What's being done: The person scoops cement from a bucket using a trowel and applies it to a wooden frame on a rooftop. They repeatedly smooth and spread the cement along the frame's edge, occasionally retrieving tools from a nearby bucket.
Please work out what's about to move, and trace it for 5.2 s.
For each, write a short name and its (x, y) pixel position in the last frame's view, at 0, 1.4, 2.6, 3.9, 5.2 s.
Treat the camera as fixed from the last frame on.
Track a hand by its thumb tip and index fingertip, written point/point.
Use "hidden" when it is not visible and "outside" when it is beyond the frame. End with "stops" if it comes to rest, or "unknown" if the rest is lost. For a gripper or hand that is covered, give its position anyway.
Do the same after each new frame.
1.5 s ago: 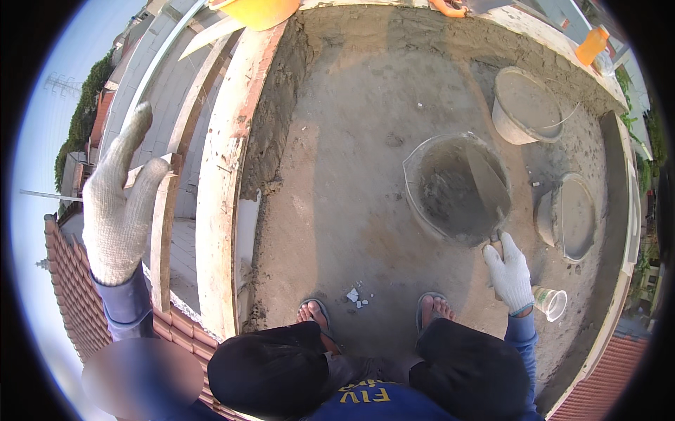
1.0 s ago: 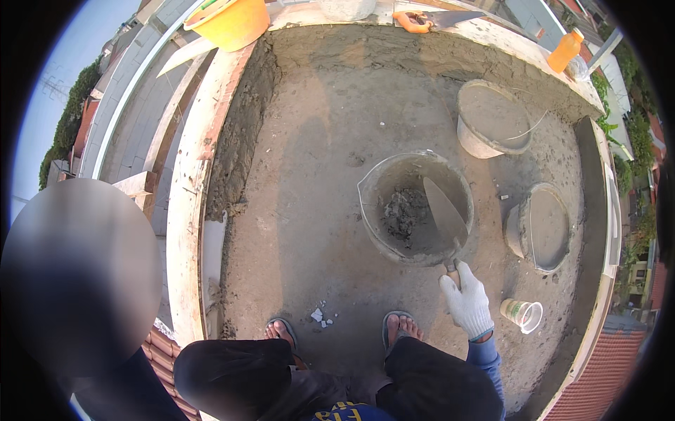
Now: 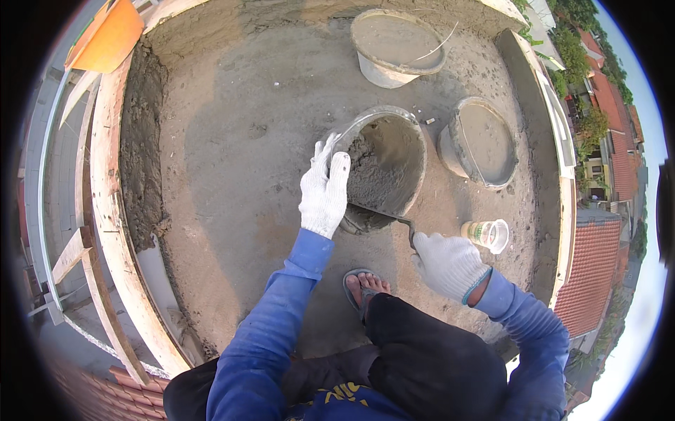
metal trowel with wooden handle: (380, 217) (539, 167) (476, 165) (512, 130) (481, 161)
gray cement bucket with wire handle: (376, 168) (353, 160) (409, 170) (410, 170) (414, 172)
left hand: (336, 155)/(331, 141) (312, 154)/(308, 137) (378, 160)/(368, 145) (369, 143)/(367, 143) (377, 149)/(375, 148)
right hand: (422, 256)/(427, 242) (537, 219)/(546, 216) (486, 172)/(482, 187) (537, 150)/(539, 146) (486, 175)/(487, 185)

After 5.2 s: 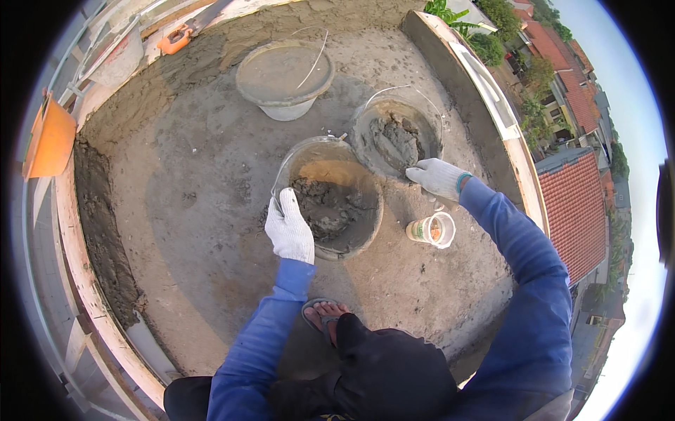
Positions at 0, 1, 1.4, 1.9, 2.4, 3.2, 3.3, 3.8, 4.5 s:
metal trowel with wooden handle: (402, 160) (375, 187) (338, 201) (354, 180) (298, 241) (333, 234) (355, 219) (370, 180) (329, 220)
gray cement bucket with wire handle: (327, 198) (322, 196) (313, 205) (313, 223) (296, 217) (307, 219) (306, 222) (316, 220) (308, 212)
left hand: (282, 190)/(286, 187) (270, 186)/(273, 185) (275, 209)/(271, 198) (297, 224)/(286, 200) (259, 215)/(256, 197) (292, 202)/(287, 183) (301, 196)/(291, 176) (317, 197)/(304, 175) (277, 199)/(274, 184)
right hand: (409, 173)/(417, 180) (398, 213)/(406, 221) (382, 234)/(393, 227) (376, 209)/(385, 204) (307, 265)/(319, 268) (359, 241)/(374, 244) (381, 232)/(392, 224) (385, 216)/(394, 208) (370, 241)/(380, 235)

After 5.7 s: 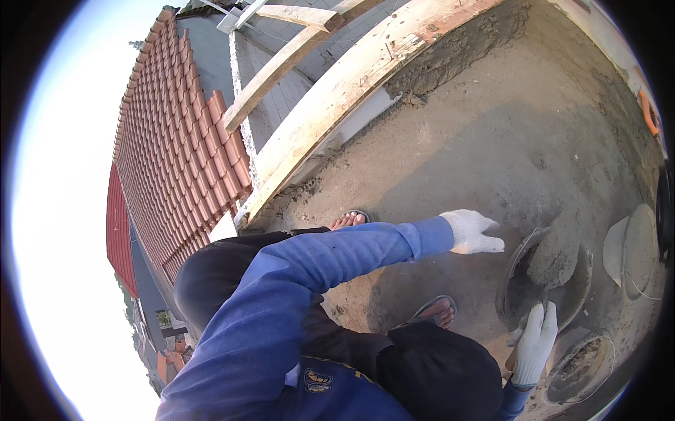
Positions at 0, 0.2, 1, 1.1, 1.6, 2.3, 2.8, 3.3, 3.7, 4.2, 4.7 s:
metal trowel with wooden handle: (553, 267) (542, 235) (420, 208) (401, 207) (322, 250) (339, 192) (327, 167) (313, 189) (303, 178) (297, 196) (330, 197)
left hand: (504, 247)/(491, 229) (411, 193)/(408, 184) (269, 206)/(287, 182) (273, 206)/(292, 182) (272, 203)/(291, 179) (273, 201)/(294, 174) (265, 196)/(280, 178) (275, 192)/(295, 173) (274, 181)/(285, 171) (269, 183)/(283, 176) (270, 196)/(293, 175)
right hand: (542, 308)/(533, 311) (540, 279)/(531, 283) (441, 237)/(455, 229) (423, 229)/(433, 217) (329, 214)/(348, 201) (363, 191)/(366, 180) (345, 166)/(349, 156) (337, 190)/(339, 181) (326, 183)/(327, 173) (318, 204)/(323, 196) (352, 196)/(354, 187)

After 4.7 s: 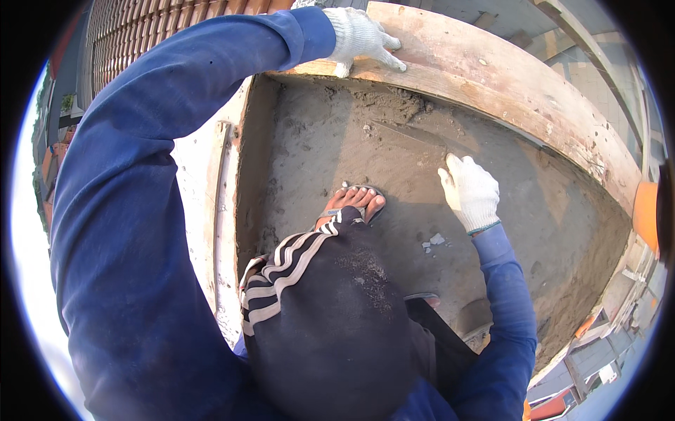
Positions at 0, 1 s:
metal trowel with wooden handle: (418, 137) (416, 123)

